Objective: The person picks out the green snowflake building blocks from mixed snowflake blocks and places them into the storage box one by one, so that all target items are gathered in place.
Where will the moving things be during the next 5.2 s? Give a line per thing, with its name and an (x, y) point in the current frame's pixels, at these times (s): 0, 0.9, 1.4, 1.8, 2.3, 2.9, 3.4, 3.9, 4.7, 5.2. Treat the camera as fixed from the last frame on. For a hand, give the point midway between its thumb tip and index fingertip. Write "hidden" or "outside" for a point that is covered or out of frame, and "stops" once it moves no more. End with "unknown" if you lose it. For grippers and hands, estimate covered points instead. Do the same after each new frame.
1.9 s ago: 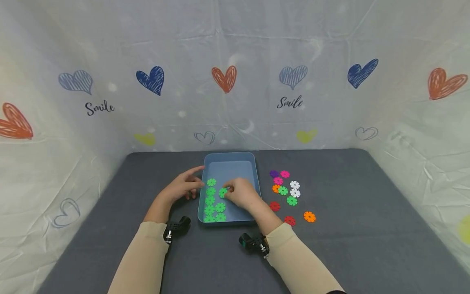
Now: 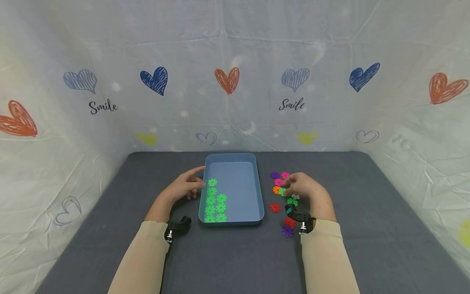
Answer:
green snowflake block: (283, 192) (269, 173) (239, 173) (228, 183) (225, 189) stops
green snowflake block: (292, 202) (292, 202) (292, 202) (292, 202) (292, 202) (292, 202) (292, 202) (292, 202) (287, 196) (282, 178)
right hand: (282, 191) (268, 176) (238, 175) (225, 185) (223, 188) (222, 190) (238, 174) (281, 193) (288, 197) (281, 176)

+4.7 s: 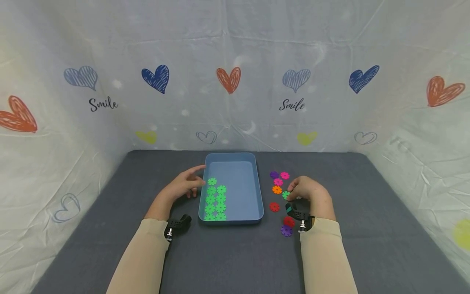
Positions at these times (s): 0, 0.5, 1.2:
green snowflake block: (286, 195) (282, 178) (247, 157)
right hand: (287, 197) (281, 176) (246, 156)

